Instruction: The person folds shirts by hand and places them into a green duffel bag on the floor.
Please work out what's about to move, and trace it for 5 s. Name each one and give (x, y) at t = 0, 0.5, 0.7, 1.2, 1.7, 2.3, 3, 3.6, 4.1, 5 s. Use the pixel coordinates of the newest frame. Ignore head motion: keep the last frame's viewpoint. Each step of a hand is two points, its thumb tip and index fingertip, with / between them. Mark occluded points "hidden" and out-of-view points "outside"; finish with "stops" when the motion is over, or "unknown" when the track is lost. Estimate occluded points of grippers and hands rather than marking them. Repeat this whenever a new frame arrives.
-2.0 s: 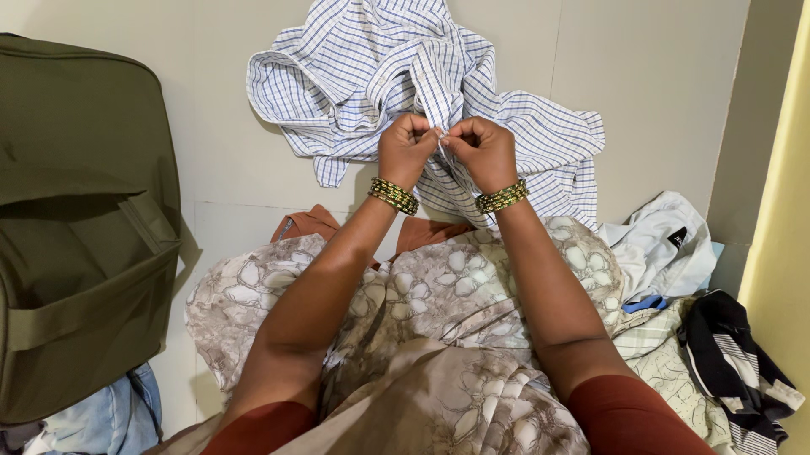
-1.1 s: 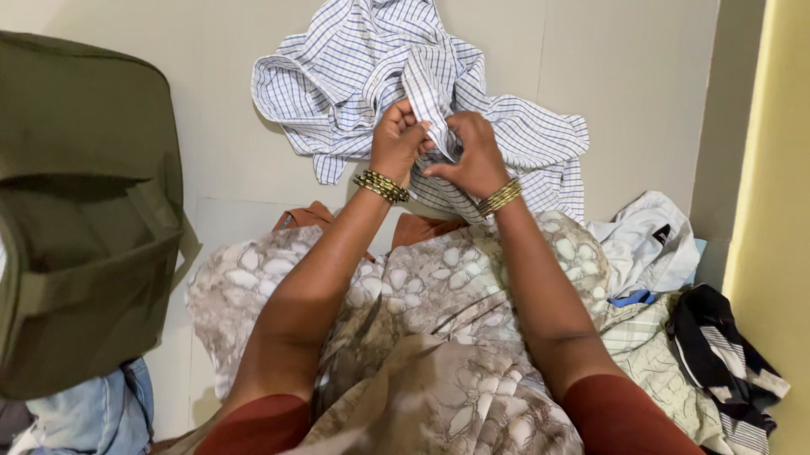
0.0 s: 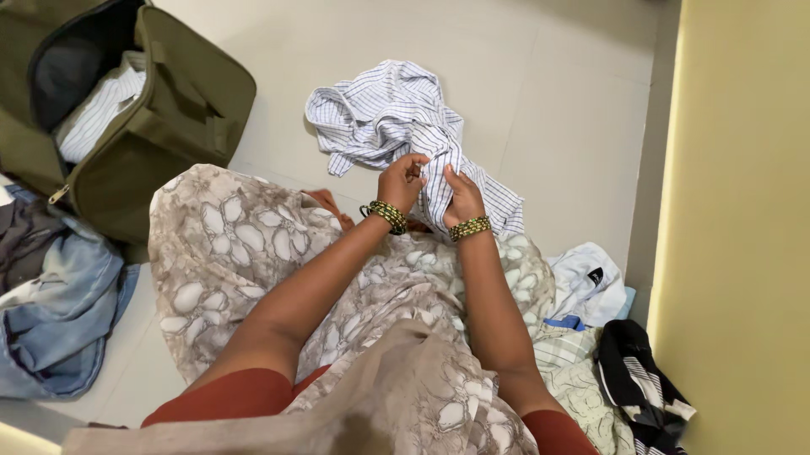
white and blue checked shirt: (411, 133) (415, 142) (413, 138) (423, 139) (417, 98) (428, 126) (422, 121) (420, 120) (421, 123) (421, 128)
left hand: (426, 182)/(425, 164) (442, 189)/(441, 181) (441, 189)/(440, 181) (413, 158)/(413, 158) (448, 116)/(439, 120) (433, 165)/(433, 165) (437, 162)/(439, 161) (441, 167)/(442, 163) (439, 166)/(437, 166) (436, 166)/(434, 163)
right hand: (448, 167)/(438, 164) (489, 181)/(450, 183) (459, 192)/(456, 187) (463, 157)/(462, 160) (453, 120)/(456, 116) (449, 163)/(453, 165) (443, 160)/(445, 158) (444, 163)/(449, 162) (441, 166)/(444, 164) (442, 169)/(441, 170)

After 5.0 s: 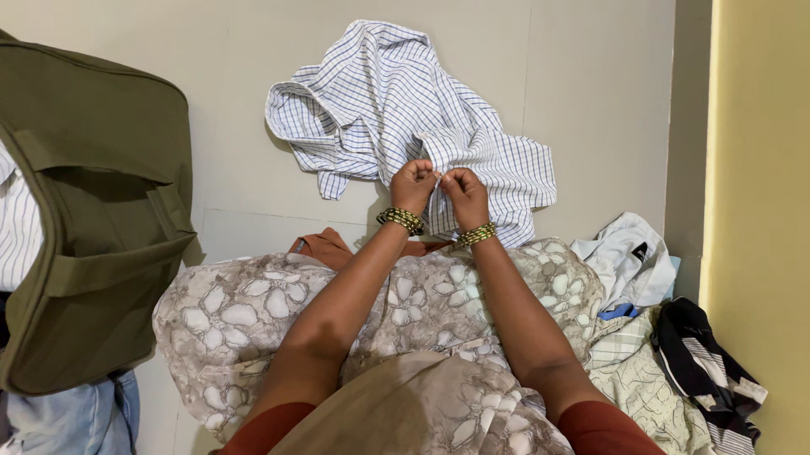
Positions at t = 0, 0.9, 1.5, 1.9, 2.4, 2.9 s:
white and blue checked shirt: (411, 126) (410, 130) (428, 143) (471, 167) (507, 254) (451, 248)
left hand: (437, 173)/(433, 168) (430, 168)/(422, 160) (342, 177)/(342, 171) (389, 170)/(381, 162) (461, 161)/(456, 113) (419, 132)/(404, 119)
right hand: (446, 178)/(445, 178) (428, 186)/(443, 149) (468, 214)/(465, 200) (546, 214)/(562, 189) (437, 232)/(488, 225) (537, 161)/(523, 153)

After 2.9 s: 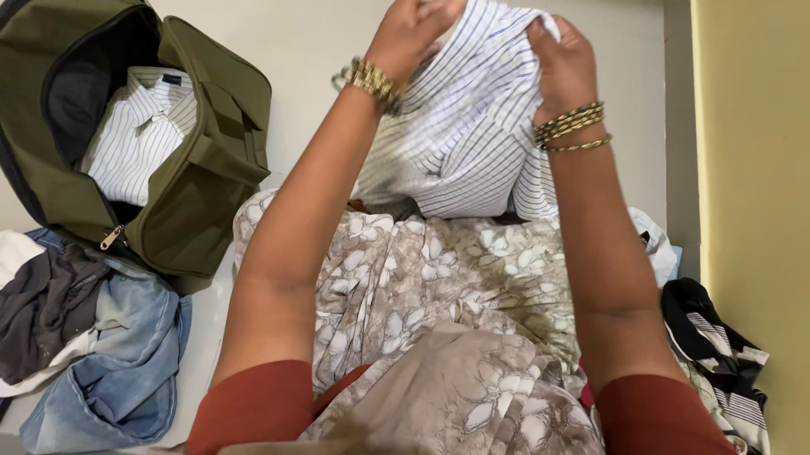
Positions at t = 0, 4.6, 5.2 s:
white and blue checked shirt: (468, 120) (458, 94) (438, 103)
left hand: (452, 13)/(441, 14) (352, 115)/(347, 114) (369, 131)/(355, 96)
right hand: (533, 24)/(523, 22) (420, 5)/outside (502, 173)/(533, 157)

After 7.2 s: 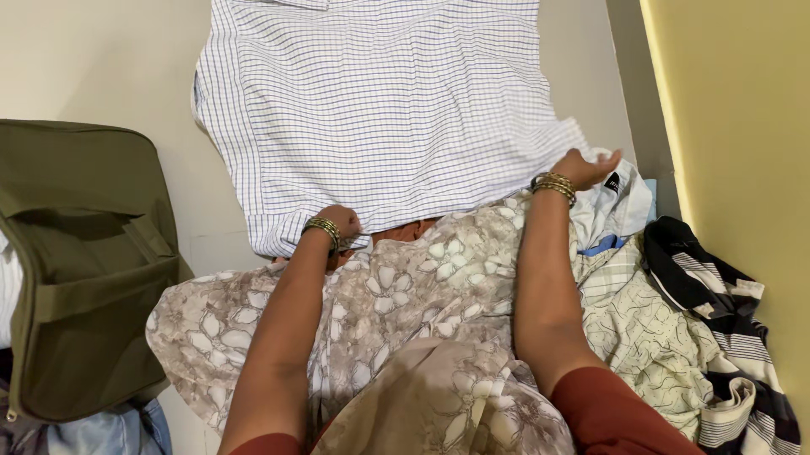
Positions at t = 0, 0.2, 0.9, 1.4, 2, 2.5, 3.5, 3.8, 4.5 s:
white and blue checked shirt: (386, 107) (386, 114) (377, 109) (376, 84) stops
left hand: (358, 228)/(356, 226) (361, 203)/(356, 210) (308, 127)/(285, 101) (316, 82)/(289, 55) (297, 169)/(270, 146) (285, 139)/(273, 117) (281, 115)/(257, 92) (298, 133)/(277, 112) (351, 135)/(333, 111)
right hand: (573, 152)/(616, 148) (550, 138)/(579, 119) (490, 97)/(521, 81) (472, 62)/(498, 44) (346, 177)/(341, 155) (309, 131)/(305, 123) (310, 100)/(323, 70) (362, 116)/(374, 95) (409, 136)/(418, 109)

